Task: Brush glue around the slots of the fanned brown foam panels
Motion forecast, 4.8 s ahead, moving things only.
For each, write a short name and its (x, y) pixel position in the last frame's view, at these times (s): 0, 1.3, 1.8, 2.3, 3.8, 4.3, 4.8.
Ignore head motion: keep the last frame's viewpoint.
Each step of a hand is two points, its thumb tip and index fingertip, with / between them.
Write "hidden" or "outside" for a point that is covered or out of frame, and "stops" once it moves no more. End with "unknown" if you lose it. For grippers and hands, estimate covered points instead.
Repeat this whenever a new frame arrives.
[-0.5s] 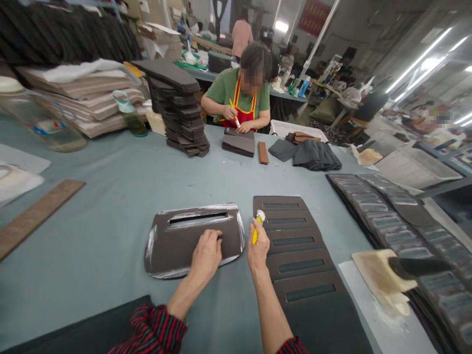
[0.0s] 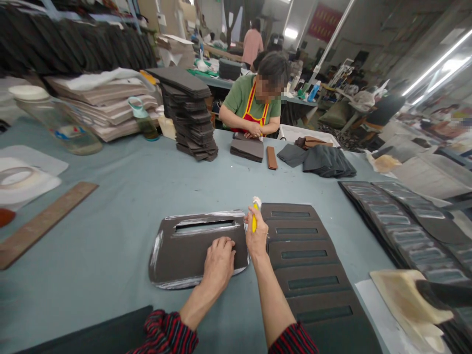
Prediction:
yellow-handled glue brush: hidden (251, 244) (253, 248) (267, 276) outside (299, 298) (275, 231)
left hand: (231, 250)/(235, 245) (240, 233)/(237, 214) (200, 231)/(186, 215) unknown

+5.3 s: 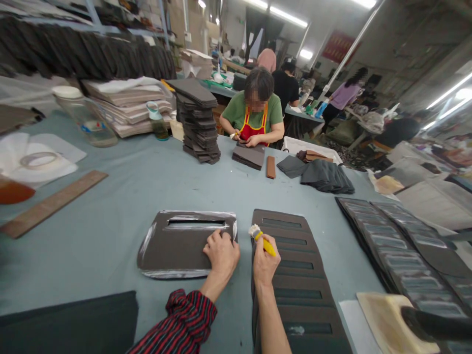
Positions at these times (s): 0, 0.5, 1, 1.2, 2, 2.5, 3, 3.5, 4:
yellow-handled glue brush: (263, 241) (247, 271) outside outside outside outside outside outside outside
brown slotted foam panel: (188, 244) (205, 302) outside outside outside outside outside outside outside
right hand: (262, 238)/(260, 237) (236, 274)/(236, 269) outside outside outside outside outside outside outside

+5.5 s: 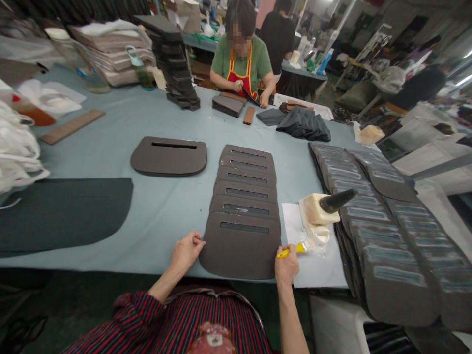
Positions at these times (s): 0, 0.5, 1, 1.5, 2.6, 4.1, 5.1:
yellow-handled glue brush: (294, 250) (294, 248) (296, 249) (299, 247) (277, 240) (273, 251) (290, 264)
brown slotted foam panel: (241, 246) (240, 245) (239, 246) (240, 245) (246, 240) (243, 221) (243, 221)
dark green fabric sheet: (63, 214) (63, 214) (63, 214) (63, 214) outside (222, 247) (240, 252)
left hand: (203, 242)/(201, 240) (204, 242)/(201, 240) (204, 242)/(201, 240) (204, 241)/(204, 239) (123, 215)/(114, 210) (200, 251)/(194, 240) (210, 256)/(211, 246)
right hand: (283, 248)/(284, 250) (283, 248)/(284, 249) (284, 248)/(285, 248) (284, 246)/(286, 247) (262, 236)/(266, 240) (264, 262)/(260, 253) (283, 269)/(277, 263)

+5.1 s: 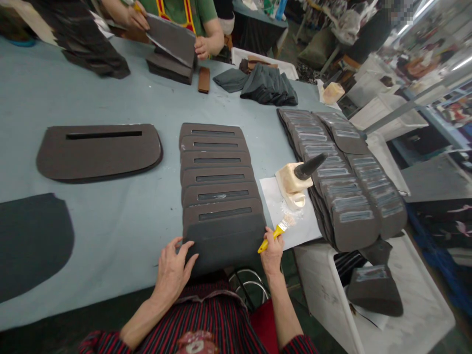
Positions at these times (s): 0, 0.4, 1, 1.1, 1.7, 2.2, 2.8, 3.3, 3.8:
yellow-handled glue brush: (274, 235) (271, 229) (52, 134) (10, 128) (70, 105) (160, 145) (23, 161) (142, 142) (78, 119)
dark green fabric sheet: (223, 246) (220, 244) hidden hidden hidden (164, 204) stops
left hand: (194, 253)/(192, 243) (181, 246)/(184, 248) (90, 180)/(89, 167) (85, 176)/(86, 164) (86, 174)/(90, 162) (87, 173)/(93, 163) (12, 139)/(36, 139) (34, 145)/(49, 144) (80, 161)/(85, 150)
right hand: (269, 242)/(263, 237) (256, 228)/(259, 224) (43, 132)/(61, 134) outside/(16, 128) (64, 99)/(80, 108) (158, 136)/(163, 142) (20, 155)/(26, 160) (135, 139)/(143, 144) (73, 114)/(82, 121)

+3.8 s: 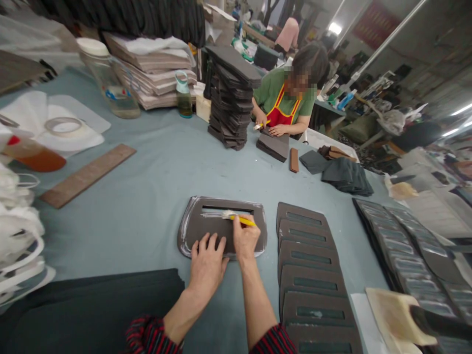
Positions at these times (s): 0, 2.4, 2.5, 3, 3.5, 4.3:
yellow-handled glue brush: (240, 219) outside outside outside outside outside
brown slotted foam panel: (221, 227) outside outside outside outside outside
right hand: (241, 217)/(239, 219) outside outside outside outside outside

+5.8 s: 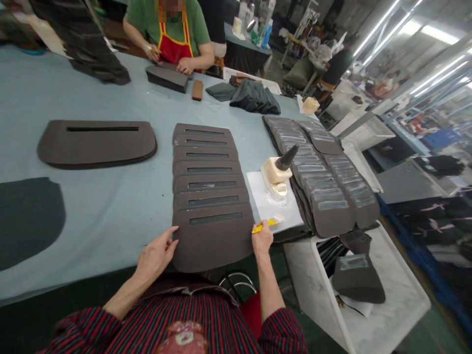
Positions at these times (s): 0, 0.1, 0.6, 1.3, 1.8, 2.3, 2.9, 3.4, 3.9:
yellow-handled glue brush: (268, 224) (268, 224) (266, 224) (267, 224) (267, 223) (267, 222) (261, 223) (256, 228) (253, 226)
left hand: (176, 240)/(177, 228) (176, 240)/(177, 228) (174, 241)/(177, 228) (176, 241)/(176, 229) (177, 240)/(176, 229) (178, 240)/(177, 228) (178, 242)/(182, 229) (174, 252)/(169, 243) (180, 263)/(189, 258)
right hand: (257, 225)/(259, 226) (257, 225)/(259, 226) (256, 225)/(258, 226) (257, 225)/(259, 226) (257, 225)/(259, 225) (256, 225)/(259, 225) (250, 225)/(253, 225) (244, 226)/(245, 226) (243, 225)/(244, 225)

